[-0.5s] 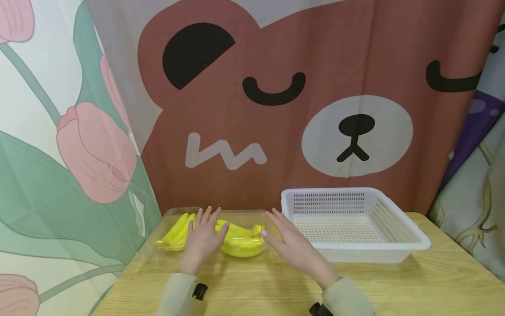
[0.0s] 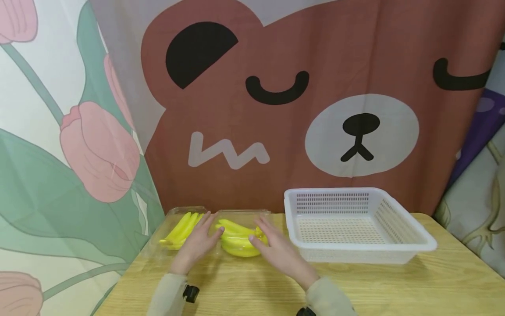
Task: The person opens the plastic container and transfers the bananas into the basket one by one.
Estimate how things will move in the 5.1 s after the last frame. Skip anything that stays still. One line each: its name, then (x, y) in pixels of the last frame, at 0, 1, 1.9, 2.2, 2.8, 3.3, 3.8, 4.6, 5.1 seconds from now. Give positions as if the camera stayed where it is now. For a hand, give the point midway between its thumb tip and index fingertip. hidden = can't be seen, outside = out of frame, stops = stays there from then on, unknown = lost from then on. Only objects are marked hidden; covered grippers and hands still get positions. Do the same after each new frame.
yellow banana bunch: (241, 248) (243, 250) (244, 254) (245, 254) (246, 253) (250, 253) stops
left hand: (224, 220) (227, 239) (230, 243) (229, 242) (226, 237) (223, 240) (229, 240) stops
right hand: (253, 228) (263, 242) (261, 247) (262, 244) (262, 241) (268, 231) (274, 223) (273, 219) (271, 216)

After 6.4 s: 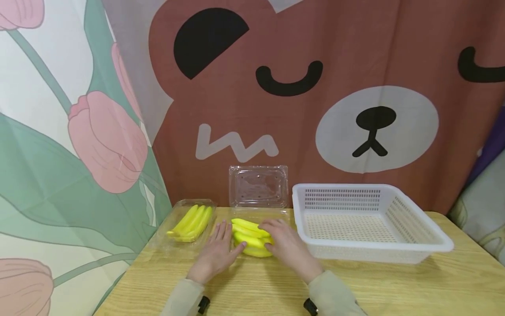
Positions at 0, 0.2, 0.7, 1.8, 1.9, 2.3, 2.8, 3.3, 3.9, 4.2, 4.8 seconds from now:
yellow banana bunch: (256, 243) (257, 243) (257, 238) (258, 234) (259, 233) (259, 232) (259, 228) (260, 224) (261, 220) (263, 218) (277, 213)
right hand: (264, 238) (262, 239) (260, 240) (260, 235) (260, 234) (261, 231) (261, 227) (262, 224) (262, 220) (265, 218) (280, 212)

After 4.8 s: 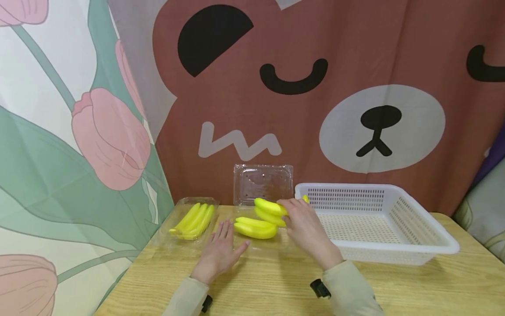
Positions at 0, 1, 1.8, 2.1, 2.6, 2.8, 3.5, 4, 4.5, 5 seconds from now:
yellow banana bunch: (279, 212) (315, 208) (344, 213) (357, 216) (359, 220) (359, 221) (359, 222) (355, 237) stops
right hand: (283, 211) (318, 207) (347, 211) (359, 214) (361, 218) (361, 219) (360, 221) (359, 220) (359, 219) (353, 216)

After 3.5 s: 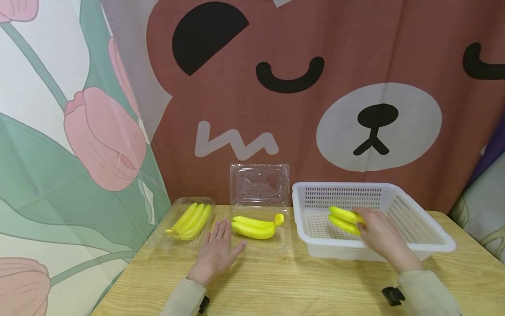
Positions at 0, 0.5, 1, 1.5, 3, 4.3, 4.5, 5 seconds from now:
yellow banana bunch: (356, 221) (353, 237) stops
right hand: (356, 220) (355, 219) (355, 218) (350, 216) (266, 222) (260, 229) (261, 230) (260, 235)

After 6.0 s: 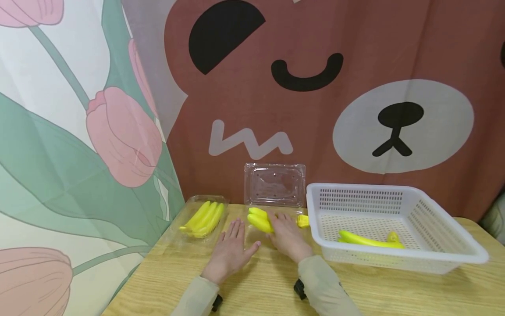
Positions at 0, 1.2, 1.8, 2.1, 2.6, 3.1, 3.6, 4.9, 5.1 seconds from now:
yellow banana bunch: (273, 223) (277, 213) (301, 210) (314, 210) (343, 212) (369, 216) (385, 220) stops
right hand: (268, 223) (271, 213) (292, 211) (306, 211) (333, 212) (358, 217) (375, 219) (371, 217) (371, 217)

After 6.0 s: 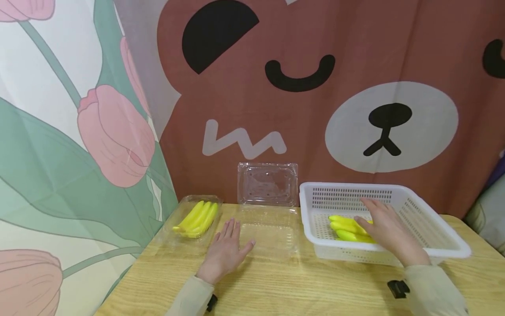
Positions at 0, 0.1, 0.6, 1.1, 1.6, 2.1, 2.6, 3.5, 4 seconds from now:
right hand: (358, 208) (355, 207) (327, 202) (292, 204) (254, 214) (225, 219) (218, 220) (210, 237) (218, 223)

